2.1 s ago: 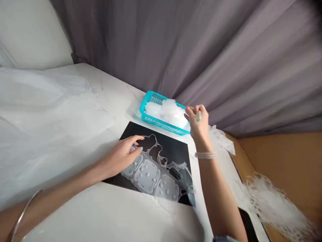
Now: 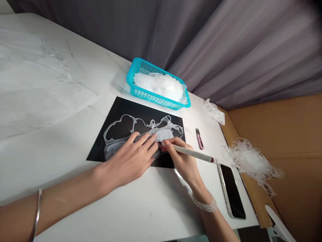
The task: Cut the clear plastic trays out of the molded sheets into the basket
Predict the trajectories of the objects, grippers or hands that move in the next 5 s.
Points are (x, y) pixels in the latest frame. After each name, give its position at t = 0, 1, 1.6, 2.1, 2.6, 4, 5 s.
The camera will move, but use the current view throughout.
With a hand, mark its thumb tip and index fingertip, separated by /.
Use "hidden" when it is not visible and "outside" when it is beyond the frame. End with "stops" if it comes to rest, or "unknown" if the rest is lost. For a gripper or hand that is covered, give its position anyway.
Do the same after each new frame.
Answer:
white craft knife: (191, 153) (186, 175) (168, 179) (190, 158) (239, 164) (202, 157) (202, 159)
clear molded plastic sheet: (141, 132) (142, 131) (144, 130) (144, 131) (145, 128) (150, 124) (150, 124)
small clear plastic tray: (164, 136) (164, 136) (164, 136) (169, 134) (193, 140) (160, 143) (160, 147)
left hand: (155, 156)/(157, 145) (154, 154)/(156, 146) (152, 157)/(156, 143) (153, 154)/(159, 142) (166, 142)/(165, 144) (152, 126)/(165, 130) (148, 120)/(161, 129)
right hand: (165, 140)/(163, 147) (163, 148)/(161, 156) (159, 149)/(153, 139) (172, 140)/(165, 135) (203, 145)/(195, 140) (175, 139)/(188, 147) (172, 140)/(186, 147)

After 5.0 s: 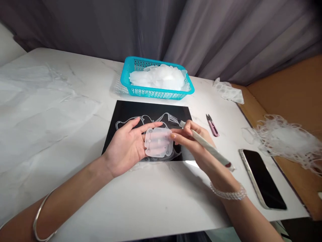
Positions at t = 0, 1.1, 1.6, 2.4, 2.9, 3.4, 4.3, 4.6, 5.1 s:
white craft knife: (209, 148) (197, 147) (225, 116) (191, 136) (188, 150) (182, 161) (259, 193) (202, 140) (213, 135)
clear molded plastic sheet: (148, 121) (152, 129) (154, 125) (152, 124) (152, 124) (156, 122) (158, 124) (158, 124) (169, 127)
small clear plastic tray: hidden (164, 146) (171, 130) (168, 125) (168, 125) (168, 125) (163, 141) (161, 143) (152, 135)
left hand: (144, 117)/(162, 124) (155, 145)/(160, 130) (156, 152)/(165, 139) (161, 150)/(168, 140) (161, 150)/(165, 140) (160, 150)/(164, 135) (168, 134)/(172, 138) (172, 142)/(165, 155) (151, 123)/(160, 121)
right hand: (173, 133)/(190, 138) (187, 130)/(195, 132) (204, 106)/(195, 109) (167, 133)/(161, 133) (169, 138)/(161, 134) (168, 139)/(156, 132) (188, 149)/(173, 147) (170, 131)/(185, 136) (193, 119)/(206, 126)

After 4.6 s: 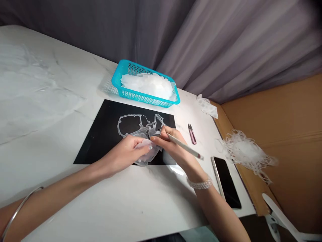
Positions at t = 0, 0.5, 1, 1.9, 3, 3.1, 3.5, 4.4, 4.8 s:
white craft knife: (182, 145) (192, 142) (192, 151) (198, 156) (173, 99) (177, 109) (181, 149) (169, 133) (177, 164)
clear molded plastic sheet: (143, 127) (155, 131) (144, 124) (144, 124) (144, 131) (145, 131) (144, 132) (142, 131) (140, 132)
small clear plastic tray: (145, 146) (137, 138) (142, 144) (147, 138) hidden hidden hidden hidden hidden
small clear plastic tray: hidden (140, 153) hidden hidden (135, 143) (136, 144) (127, 139) (134, 142) (135, 150)
left hand: (155, 145)/(148, 158) (137, 126)/(147, 125) (137, 130)/(151, 130) (132, 121)/(151, 128) (144, 167)/(157, 157) (141, 169)/(156, 157) (139, 159)/(151, 151) (127, 150)/(132, 140) (130, 158)/(136, 144)
right hand: (155, 135)/(168, 141) (177, 126)/(187, 134) (155, 137)/(172, 142) (166, 132)/(178, 142) (168, 86)/(176, 93) (168, 93)/(176, 101) (175, 133)/(179, 136) (155, 119)/(159, 122) (165, 134)/(163, 139)

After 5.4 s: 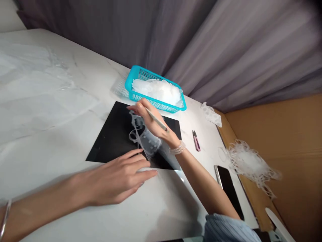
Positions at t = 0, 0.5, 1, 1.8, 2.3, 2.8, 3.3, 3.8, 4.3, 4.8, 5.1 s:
white craft knife: (156, 120) (179, 147) (173, 166) (173, 175) (176, 176) (166, 185) (165, 184) (208, 129) (181, 206) (200, 162) (200, 171)
clear molded plastic sheet: (141, 133) (130, 128) (129, 129) (129, 129) (129, 128) (129, 127) (129, 127) (141, 131) (138, 126) (139, 127) (138, 129)
small clear plastic tray: (150, 142) (145, 140) (144, 139) (144, 139) (144, 139) (144, 139) (145, 137) (175, 133) (141, 153) (142, 159) (140, 161)
left hand: (141, 177)/(157, 172) (138, 167)/(143, 152) (137, 168)/(141, 155) (133, 168)/(141, 154) (135, 169)/(143, 153) (132, 170)/(140, 155) (140, 167)/(140, 153) (142, 166)/(146, 153) (147, 144)/(153, 144) (149, 150)/(151, 151) (150, 151)/(151, 150)
right hand: (137, 103)/(138, 112) (157, 132)/(152, 127) (147, 154)/(141, 153) (151, 158)/(144, 156) (152, 161)/(145, 158) (146, 158)/(140, 154) (146, 157)/(136, 151) (193, 121)/(189, 121) (151, 198)/(138, 181) (185, 146)/(154, 153) (171, 152)/(151, 159)

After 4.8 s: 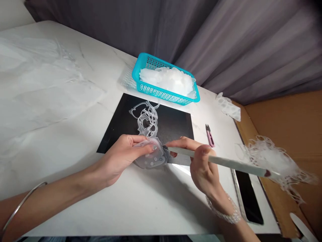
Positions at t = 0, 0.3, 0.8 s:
white craft knife: (221, 161) (221, 173) (190, 136)
left hand: (159, 144)/(161, 146) (160, 145)/(161, 145) (159, 154)/(155, 168)
right hand: (202, 142)/(164, 148) (185, 148)/(161, 155) (155, 147)/(156, 151)

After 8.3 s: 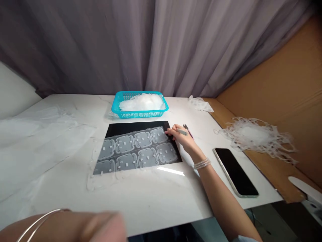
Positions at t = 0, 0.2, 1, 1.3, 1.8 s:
white craft knife: (181, 132) (178, 135) (179, 128) (170, 127) (165, 128)
right hand: (168, 128)/(174, 132) (165, 135)/(173, 133) (162, 122)/(159, 125) (154, 128)/(158, 133) (153, 128)/(155, 133)

